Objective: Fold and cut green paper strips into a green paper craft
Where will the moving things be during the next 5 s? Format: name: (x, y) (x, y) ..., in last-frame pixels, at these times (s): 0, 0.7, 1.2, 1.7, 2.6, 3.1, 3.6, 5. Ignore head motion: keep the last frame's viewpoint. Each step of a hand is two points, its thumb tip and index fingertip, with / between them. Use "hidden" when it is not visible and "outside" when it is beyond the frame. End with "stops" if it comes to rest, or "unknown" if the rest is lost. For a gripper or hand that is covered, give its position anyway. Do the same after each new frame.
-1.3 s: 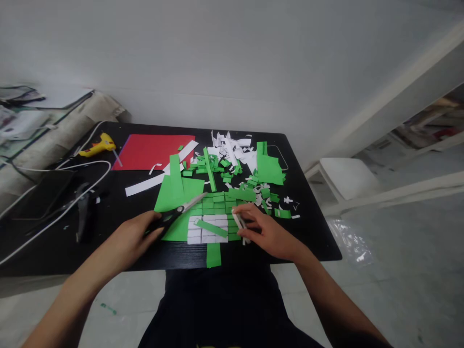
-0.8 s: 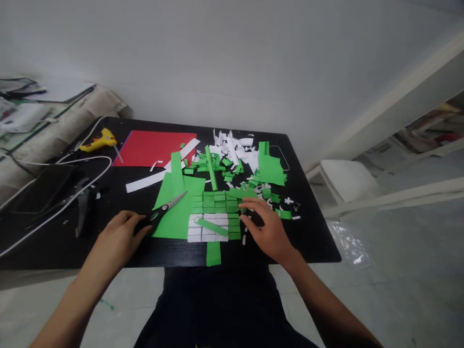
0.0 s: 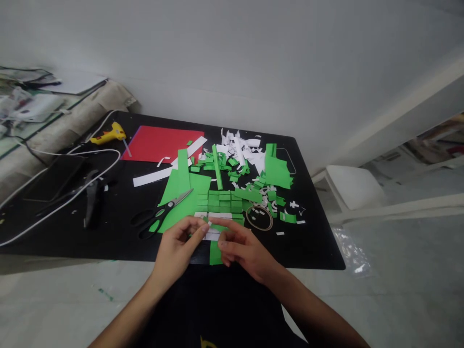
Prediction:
short green paper strip: (218, 227) (216, 224) (229, 223) (228, 247) (226, 245) (228, 250) (228, 245) (255, 183)
left hand: (208, 225)/(206, 230) (184, 224)/(184, 228) (209, 225)/(191, 213) (210, 227)/(207, 221) (212, 226)/(213, 231) (213, 226)/(212, 232) (214, 223)/(209, 216) (246, 159)/(243, 163)
right hand: (216, 244)/(208, 219) (215, 225)/(210, 215) (223, 226)/(239, 219) (214, 236)/(215, 234) (217, 231)/(212, 230) (217, 232)/(210, 229) (217, 232)/(212, 228) (251, 163)/(249, 164)

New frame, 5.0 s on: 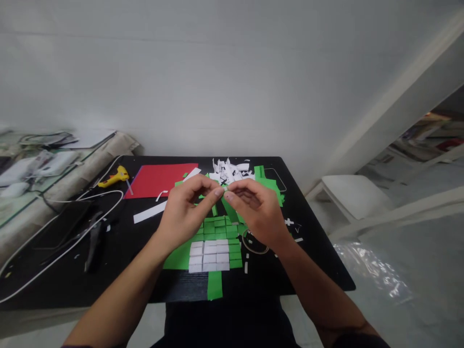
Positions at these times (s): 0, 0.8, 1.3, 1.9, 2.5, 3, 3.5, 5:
short green paper strip: (231, 209) (235, 185) (229, 186) (227, 191) (229, 191) (223, 184) (216, 171) (203, 168)
left hand: (222, 189)/(221, 193) (222, 172)/(222, 176) (222, 176)/(223, 180) (223, 180)/(222, 184) (224, 179)/(224, 184) (215, 174)/(215, 178) (205, 159)/(205, 162) (226, 175)/(226, 181)
right hand: (225, 193)/(225, 193) (231, 167)/(232, 170) (232, 174)/(226, 174) (232, 175)/(227, 179) (233, 175)/(227, 179) (253, 170)/(249, 171) (225, 187)/(226, 183) (233, 177)/(227, 177)

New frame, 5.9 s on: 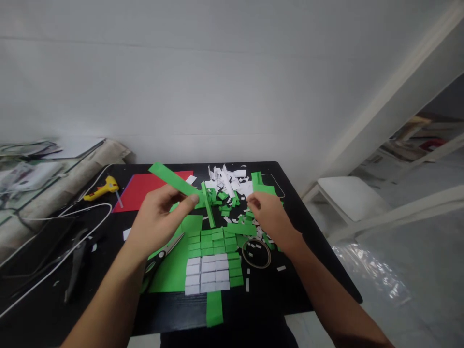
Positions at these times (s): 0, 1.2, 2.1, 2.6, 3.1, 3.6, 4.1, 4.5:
short green paper strip: (175, 182) (176, 254) (154, 293) (175, 271) (181, 281) (183, 282) (179, 278) (202, 287)
green paper craft with green and white tiles: (214, 258) (210, 264) (206, 278) (207, 278) (210, 279) stops
left hand: (197, 198)/(194, 207) (186, 256)/(190, 252) (169, 301)/(167, 310) (177, 289)/(173, 298) (182, 303)/(176, 309) (181, 304)/(177, 309) (180, 299)/(174, 307) (193, 298)/(196, 286)
right hand: (250, 203)/(245, 206) (231, 250)/(226, 231) (223, 284)/(210, 265) (214, 300)/(207, 276) (218, 298)/(208, 293) (222, 291)/(216, 291) (227, 306)/(210, 299) (230, 314)/(215, 297)

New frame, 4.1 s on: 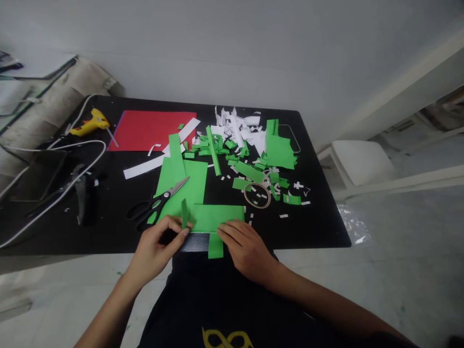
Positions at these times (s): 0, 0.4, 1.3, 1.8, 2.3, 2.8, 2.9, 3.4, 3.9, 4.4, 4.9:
short green paper strip: (184, 215) (207, 223) (220, 225) (221, 226) (219, 227) (219, 227) (219, 226) (214, 226) (214, 226) (211, 218) (209, 224)
left hand: (186, 231)/(181, 236) (198, 231)/(201, 222) (208, 229)/(217, 223) (206, 229)/(217, 222) (203, 229)/(216, 223) (205, 232)/(218, 224) (211, 236)/(222, 226) (189, 239)/(196, 224) (195, 238)/(206, 224) (181, 237)/(189, 225) (203, 255)/(215, 250)
right hand: (229, 239)/(214, 232) (232, 244)/(219, 231) (235, 246)/(224, 235) (236, 247)/(226, 233) (234, 247)/(225, 234) (233, 245)/(224, 228) (233, 245)/(224, 227) (232, 244)/(221, 226) (225, 246)/(221, 228) (222, 224)/(218, 205) (219, 239)/(221, 218)

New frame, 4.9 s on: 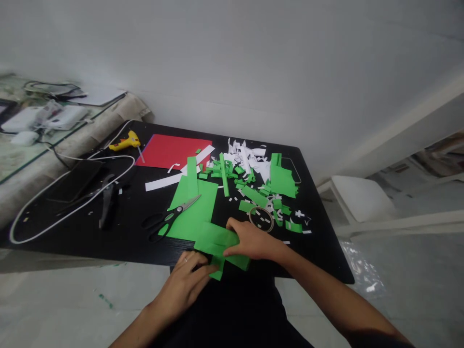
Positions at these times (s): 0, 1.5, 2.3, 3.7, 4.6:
short green paper strip: (215, 242) (230, 218) stops
green paper craft with green and white tiles: (220, 245) (237, 224) (237, 224) (238, 227) (237, 228)
left hand: (207, 273)/(219, 269) (230, 226)/(225, 216) (224, 220)/(221, 210) (226, 222)/(217, 222) (225, 219)/(220, 210)
right hand: (224, 258)/(227, 237) (237, 226)/(240, 210) (236, 227)/(239, 211) (238, 227)/(240, 216) (239, 223)/(238, 216)

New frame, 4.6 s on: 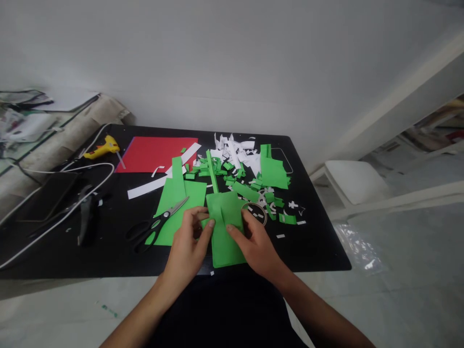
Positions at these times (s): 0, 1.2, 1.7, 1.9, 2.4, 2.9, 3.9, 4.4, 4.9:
short green paper strip: (218, 219) (217, 223) (217, 224) (215, 225) (216, 229) stops
green paper craft with green and white tiles: (227, 229) (222, 228) (222, 228) (220, 228) (221, 232) (223, 232) (221, 236) (221, 234) (221, 240)
left hand: (212, 221)/(207, 212) (210, 225)/(197, 224) (207, 226)/(200, 226) (211, 227)/(196, 218) (211, 228)/(202, 235) (214, 228)/(204, 224) (213, 227)/(204, 221) (219, 232)/(208, 217) (222, 233)/(210, 216)
right hand: (226, 224)/(226, 216) (222, 227)/(220, 233) (222, 228)/(220, 232) (221, 229)/(220, 231) (222, 231)/(218, 228) (226, 232)/(236, 229) (225, 230)/(239, 217) (224, 229)/(239, 217) (225, 237)/(213, 223)

